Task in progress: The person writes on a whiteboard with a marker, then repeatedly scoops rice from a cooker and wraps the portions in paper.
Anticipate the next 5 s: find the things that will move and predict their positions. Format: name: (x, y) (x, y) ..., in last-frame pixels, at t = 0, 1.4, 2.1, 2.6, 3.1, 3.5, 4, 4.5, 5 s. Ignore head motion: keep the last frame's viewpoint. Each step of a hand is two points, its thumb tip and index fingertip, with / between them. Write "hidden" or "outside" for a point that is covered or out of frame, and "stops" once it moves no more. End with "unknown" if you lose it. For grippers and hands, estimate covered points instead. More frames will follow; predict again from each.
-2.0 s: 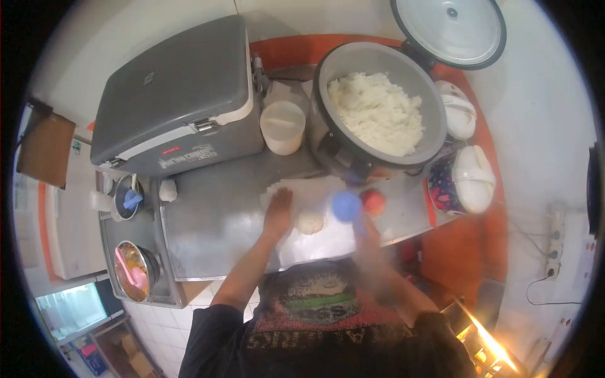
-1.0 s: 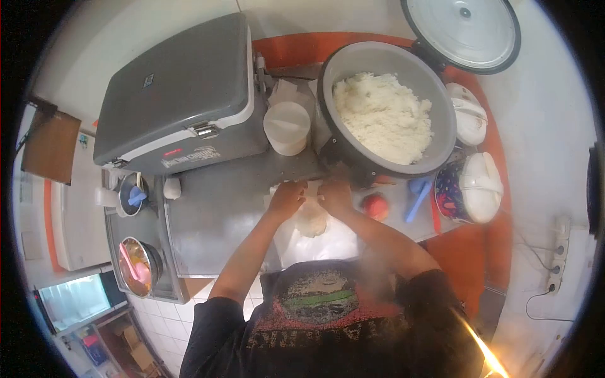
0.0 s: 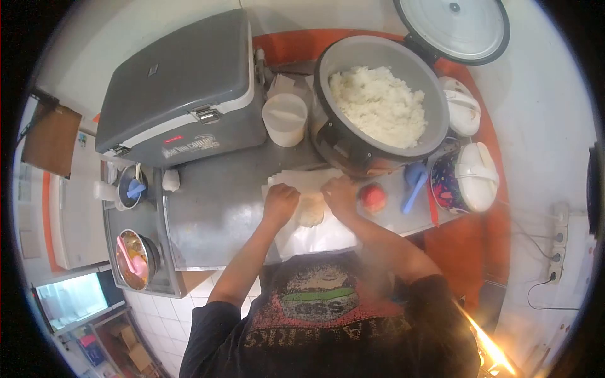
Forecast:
white paper wrapper with rice: (311, 213) (303, 226) (313, 217) (308, 212) (310, 216) (310, 212) (301, 208) (282, 199) (190, 178)
left hand: (297, 199)/(297, 197) (291, 227)/(285, 222) (305, 221)/(302, 216) (293, 208)/(294, 206) (292, 222)/(295, 215) (294, 207)/(297, 205) (293, 224)/(297, 215) (284, 205)/(281, 194) (187, 181)/(189, 181)
right hand: (326, 196)/(323, 190) (326, 237)/(317, 219) (323, 214)/(324, 213) (326, 207)/(325, 204) (333, 220)/(325, 212) (325, 197)/(325, 197) (295, 213)/(309, 195) (283, 191)/(294, 178) (409, 177)/(414, 175)

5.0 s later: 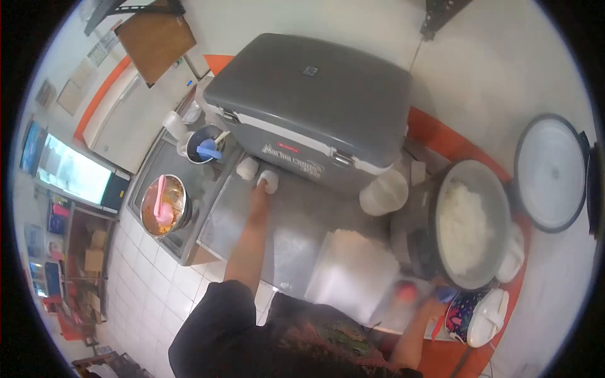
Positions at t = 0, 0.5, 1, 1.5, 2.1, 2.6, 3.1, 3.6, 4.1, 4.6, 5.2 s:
blue plastic rice scoop: (444, 296) (467, 321) (483, 208) (446, 232) (460, 222) (445, 276) (355, 280) (396, 289) (449, 296) stops
left hand: (265, 182)/(265, 181) (265, 176)/(243, 162) (354, 216)/(336, 197) (439, 252)/(441, 229) (439, 252)/(441, 231) (338, 281)/(356, 252) (325, 286)/(345, 252) (349, 251)/(358, 241) (350, 257)/(356, 253) (365, 264)/(369, 258) (337, 271)/(344, 268)
right hand: (441, 292)/(445, 292) (463, 317)/(469, 319) (484, 226)/(491, 214) (449, 244)/(449, 232) (453, 238)/(452, 235) (431, 293)/(429, 288) (355, 303)/(355, 283) (384, 307)/(401, 296) (417, 302)/(428, 296) (377, 266)/(377, 263) (354, 300)/(356, 278)

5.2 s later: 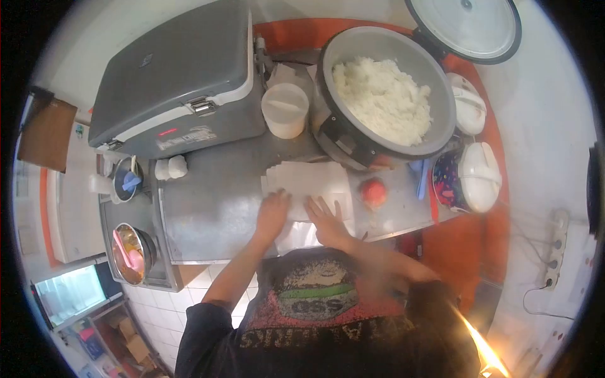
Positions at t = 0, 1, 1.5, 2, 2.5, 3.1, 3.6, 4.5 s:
blue plastic rice scoop: (420, 172) (420, 172) (420, 172) (420, 172) (420, 172) (420, 172) (420, 172) (440, 190)
white paper wrapper with rice: (301, 213) (310, 215) (307, 206) (307, 209) (309, 203) (302, 203) (282, 193) (189, 163)
left hand: (285, 210)/(289, 203) (304, 224)/(304, 216) (290, 201)/(288, 200) (288, 211)/(292, 204) (287, 203)/(291, 201) (292, 216)/(295, 207) (281, 206)/(277, 192) (189, 167)/(187, 167)
right hand: (321, 228)/(308, 206) (316, 223)/(315, 218) (325, 200)/(325, 196) (325, 209)/(320, 201) (325, 195)/(324, 184) (295, 206)/(313, 190) (276, 196)/(283, 175) (426, 176)/(429, 178)

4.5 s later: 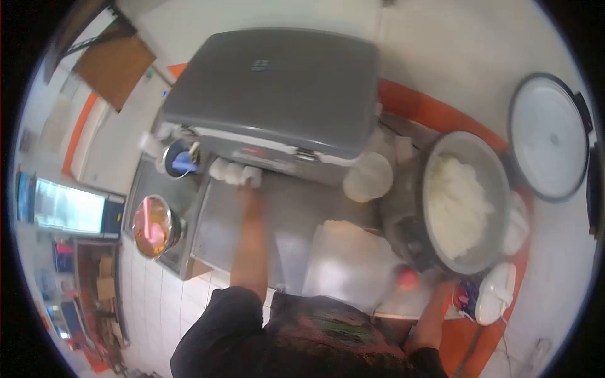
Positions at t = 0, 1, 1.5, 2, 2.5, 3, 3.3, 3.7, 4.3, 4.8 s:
blue plastic rice scoop: (459, 295) (450, 201) (448, 222) (478, 222) (348, 278) (357, 274) (421, 295) (445, 279) stops
left hand: (249, 180)/(246, 177) (430, 242)/(435, 226) (427, 243)/(430, 227) (364, 259)/(370, 244) (319, 278)/(342, 243) (332, 249)/(344, 234) (335, 252)/(345, 240) (344, 246)/(352, 235) (344, 252)/(351, 246) (344, 267)/(345, 264)
right hand: (453, 277)/(455, 278) (457, 210)/(455, 200) (448, 234)/(447, 220) (464, 242)/(462, 235) (354, 295)/(353, 277) (363, 297)/(371, 275) (405, 309)/(424, 298) (415, 292)/(425, 283) (370, 239)/(369, 237) (384, 274)/(384, 267)

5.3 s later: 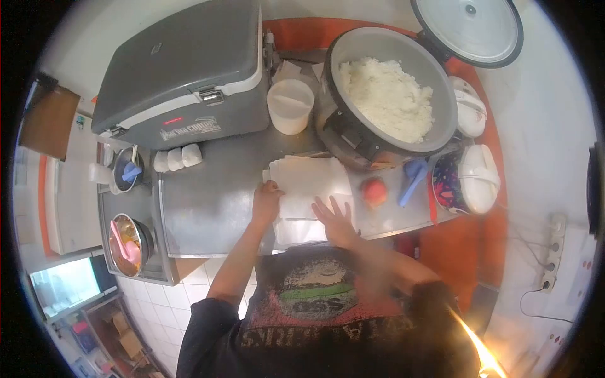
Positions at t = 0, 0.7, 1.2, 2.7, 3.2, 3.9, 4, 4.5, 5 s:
blue plastic rice scoop: (414, 177) (414, 177) (414, 177) (414, 177) (414, 177) (414, 177) (414, 177) (412, 175) (455, 174)
white paper wrapper with rice: (304, 213) (309, 223) (317, 211) (311, 197) (305, 198) (292, 183) (283, 180) (210, 154) (208, 150)
left hand: (277, 197)/(281, 188) (292, 211)/(300, 215) (305, 216)/(303, 212) (291, 199)/(293, 197) (296, 209)/(296, 203) (291, 194)/(287, 182) (285, 193)/(277, 180) (210, 156)/(209, 156) (209, 169)/(212, 168)
right hand: (331, 225)/(316, 205) (319, 225)/(317, 211) (330, 210)/(331, 210) (327, 187)/(328, 186) (299, 199)/(319, 190) (283, 181)/(302, 167) (284, 178)/(299, 166) (405, 181)/(421, 176) (451, 180)/(458, 182)

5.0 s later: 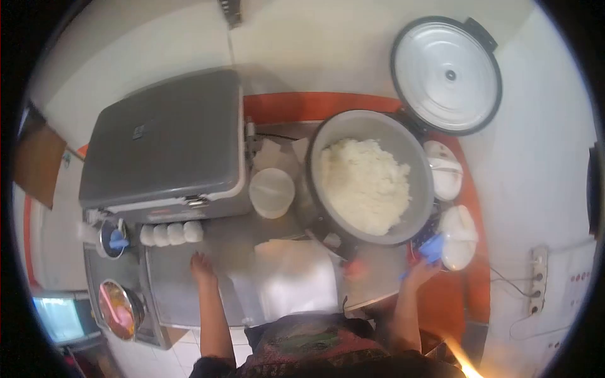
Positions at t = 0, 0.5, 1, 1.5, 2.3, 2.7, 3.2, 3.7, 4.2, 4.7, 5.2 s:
blue plastic rice scoop: (431, 250) (374, 173) (354, 215) (354, 168) (348, 186) (377, 223) (297, 282) (301, 291) (378, 272) (398, 252) (398, 252)
white paper wrapper with rice: (297, 278) (297, 278) (297, 278) (297, 278) (297, 278) (297, 278) (297, 278) (297, 278) (297, 278) (291, 291) (288, 292)
left hand: (196, 251)/(199, 248) (330, 230)/(326, 211) (332, 231)/(333, 216) (330, 230)/(334, 216) (328, 232)/(325, 218) (284, 273)/(278, 249) (274, 299)/(276, 257) (277, 267)/(280, 252) (291, 259)/(292, 251) (290, 298)/(293, 295) (270, 277)/(271, 275)
right hand: (428, 252)/(435, 251) (390, 172)/(389, 168) (372, 213)/(368, 211) (366, 177)/(364, 170) (354, 202)/(356, 204) (377, 247)/(376, 247) (313, 296)/(302, 282) (318, 303)/(305, 288) (378, 289)/(389, 273) (302, 294)/(295, 277) (316, 307)/(304, 290)

